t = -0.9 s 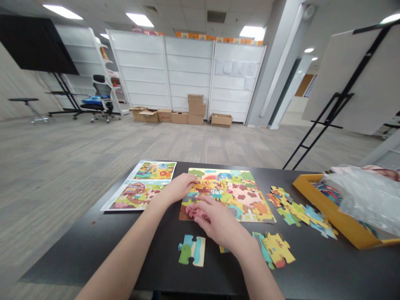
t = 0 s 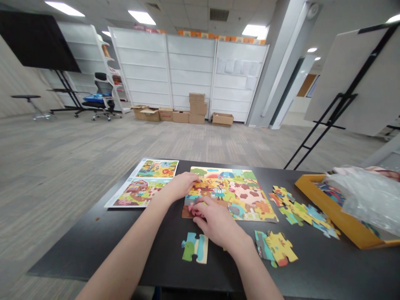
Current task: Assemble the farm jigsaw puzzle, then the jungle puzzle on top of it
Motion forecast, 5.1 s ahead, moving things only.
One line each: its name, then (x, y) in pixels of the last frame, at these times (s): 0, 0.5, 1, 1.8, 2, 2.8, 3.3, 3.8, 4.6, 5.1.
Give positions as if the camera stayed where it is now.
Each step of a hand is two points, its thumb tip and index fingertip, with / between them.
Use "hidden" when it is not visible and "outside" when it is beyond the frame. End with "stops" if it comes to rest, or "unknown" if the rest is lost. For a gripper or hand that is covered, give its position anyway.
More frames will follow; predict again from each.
left hand: (193, 182)/(200, 183) (187, 202)/(188, 192) (189, 202)/(192, 193) (192, 199)/(196, 194) (191, 198)/(197, 193) (191, 196)/(196, 186) (193, 197)/(197, 190) (195, 197)/(195, 189) (202, 198)/(195, 189) (200, 196)/(195, 187)
right hand: (196, 218)/(192, 216) (197, 216)/(194, 215) (203, 210)/(199, 212) (241, 198)/(239, 199) (247, 199)/(244, 201) (237, 212)/(235, 200) (240, 216)/(238, 201) stops

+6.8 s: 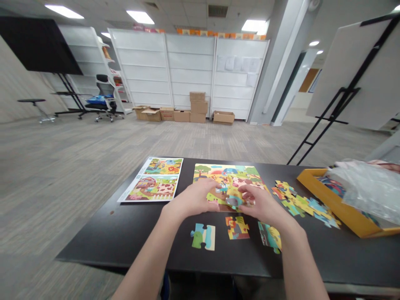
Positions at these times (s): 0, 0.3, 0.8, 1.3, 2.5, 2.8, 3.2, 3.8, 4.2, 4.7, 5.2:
green puzzle piece with blue and gray patch: (234, 201) (230, 198) (222, 200) (211, 192) hidden hidden (210, 191) stops
orange and yellow lion puzzle piece: (237, 227) (237, 227) (237, 227) (237, 227) (237, 227) (237, 227) (237, 227) (237, 227) (235, 230) (230, 206) (232, 234)
left hand: (218, 206)/(221, 189) (224, 210)/(228, 194) (215, 206)/(219, 193) (209, 195)/(211, 183) unknown
right hand: (241, 206)/(237, 193) (239, 206)/(233, 191) (231, 206)/(225, 194) (234, 199)/(232, 191) (233, 198)/(232, 197) (232, 198)/(232, 197) (236, 197)/(235, 196) (262, 198)/(260, 197) (256, 199)/(254, 197) (254, 199)/(253, 197) (293, 212)/(296, 210)

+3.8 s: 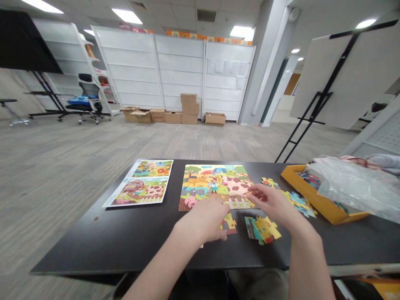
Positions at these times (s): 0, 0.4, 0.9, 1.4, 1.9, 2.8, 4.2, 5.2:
orange and yellow lion puzzle piece: (228, 224) (223, 227) (218, 203) (221, 231) hidden hidden (217, 230) (217, 230)
yellow puzzle piece with red corner: (267, 229) (267, 229) (267, 229) (267, 229) (269, 227) (282, 220) (291, 223) (291, 223)
teal, gray and orange puzzle piece: (253, 227) (253, 227) (253, 227) (253, 227) (252, 226) hidden (162, 216) (158, 217)
green and turquoise river puzzle piece: hidden hidden hidden hidden hidden (262, 228) (250, 231) (250, 231)
yellow-green patterned puzzle piece: hidden hidden hidden hidden hidden hidden (273, 189) (215, 190)
left hand: (226, 240)/(226, 219) (221, 241)/(226, 218) (218, 197)/(214, 196) (219, 221)/(219, 221) (252, 235)/(246, 216) (253, 237)/(252, 218) (159, 214)/(156, 205) (211, 193)/(214, 186)
right hand: (248, 195)/(247, 193) (243, 196)/(242, 194) (241, 196)/(241, 195) (277, 205)/(279, 204) (268, 237)/(267, 220) (280, 215)/(283, 217) (269, 191)/(273, 188) (212, 201)/(214, 183)

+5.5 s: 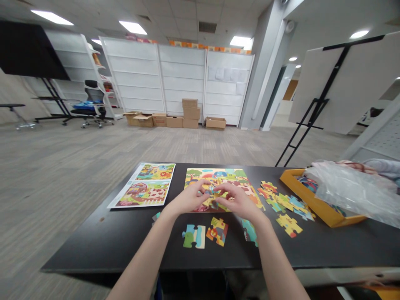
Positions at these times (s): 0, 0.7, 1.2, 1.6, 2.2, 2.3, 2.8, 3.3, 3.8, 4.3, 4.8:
blue and yellow puzzle piece: (298, 204) (298, 204) (298, 204) (298, 204) (298, 204) (298, 204) (298, 204) (298, 204) (290, 201) (287, 202) (221, 195)
left hand: (210, 194)/(213, 186) (207, 196)/(207, 192) (212, 198)/(211, 192) (211, 196)/(211, 191) (211, 195)/(209, 192) (211, 195)/(209, 191) (212, 195)/(211, 191) (210, 196)/(211, 193) (211, 196)/(210, 193) (210, 196)/(211, 193) (224, 191)/(224, 185)
right hand: (217, 198)/(213, 190) (220, 194)/(218, 193) (219, 198)/(216, 195) (218, 199)/(215, 194) (218, 199)/(215, 198) (217, 200)/(215, 197) (217, 202)/(215, 197) (235, 196)/(233, 191) (285, 200)/(293, 197) (281, 202)/(290, 196) (223, 204)/(222, 184)

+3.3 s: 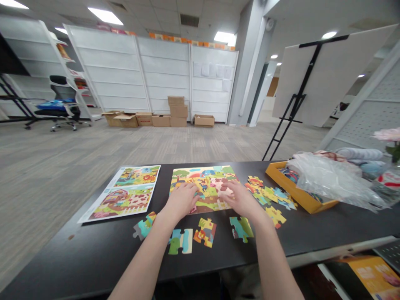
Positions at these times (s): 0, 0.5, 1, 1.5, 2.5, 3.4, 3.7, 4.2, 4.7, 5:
blue and yellow puzzle piece: (281, 196) (275, 194) (272, 195) (206, 196) (209, 192) (212, 189) (212, 189) (225, 182) (209, 176) (209, 177)
left hand: (198, 196)/(199, 193) (198, 197)/(198, 193) (198, 197)/(198, 193) (210, 190)/(211, 184) (211, 193)/(205, 186) (212, 193)/(206, 197) (211, 193)/(207, 197) (199, 195)/(198, 187) stops
right hand: (223, 194)/(221, 189) (270, 193)/(278, 190) (267, 196)/(275, 188) (210, 204)/(209, 183) (212, 188)/(212, 182) (223, 178)/(220, 179) (219, 183)/(219, 182) (229, 181)/(229, 178) (218, 177)/(217, 176) (210, 181)/(209, 178)

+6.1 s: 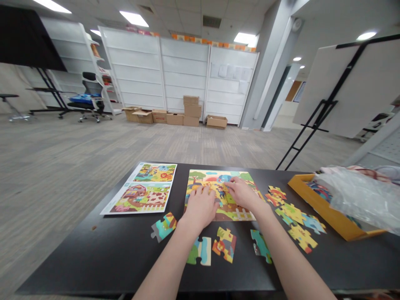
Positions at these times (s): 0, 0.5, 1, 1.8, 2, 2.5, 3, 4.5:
light blue elephant puzzle piece: (313, 223) (313, 223) (310, 221) (237, 190) (222, 195) (224, 188) (219, 192) (229, 197)
left hand: (218, 202)/(215, 194) (216, 203)/(215, 194) (216, 202)/(214, 193) (220, 193)/(219, 190) (218, 190)/(220, 184) (220, 190)/(219, 186) (219, 185)/(216, 181) (220, 203)/(222, 199)
right hand: (228, 187)/(222, 186) (232, 187)/(228, 183) (308, 224)/(303, 214) (240, 190)/(240, 178) (225, 191)/(223, 178) (230, 177)/(226, 177) (223, 192)/(224, 191) (235, 196)/(235, 193)

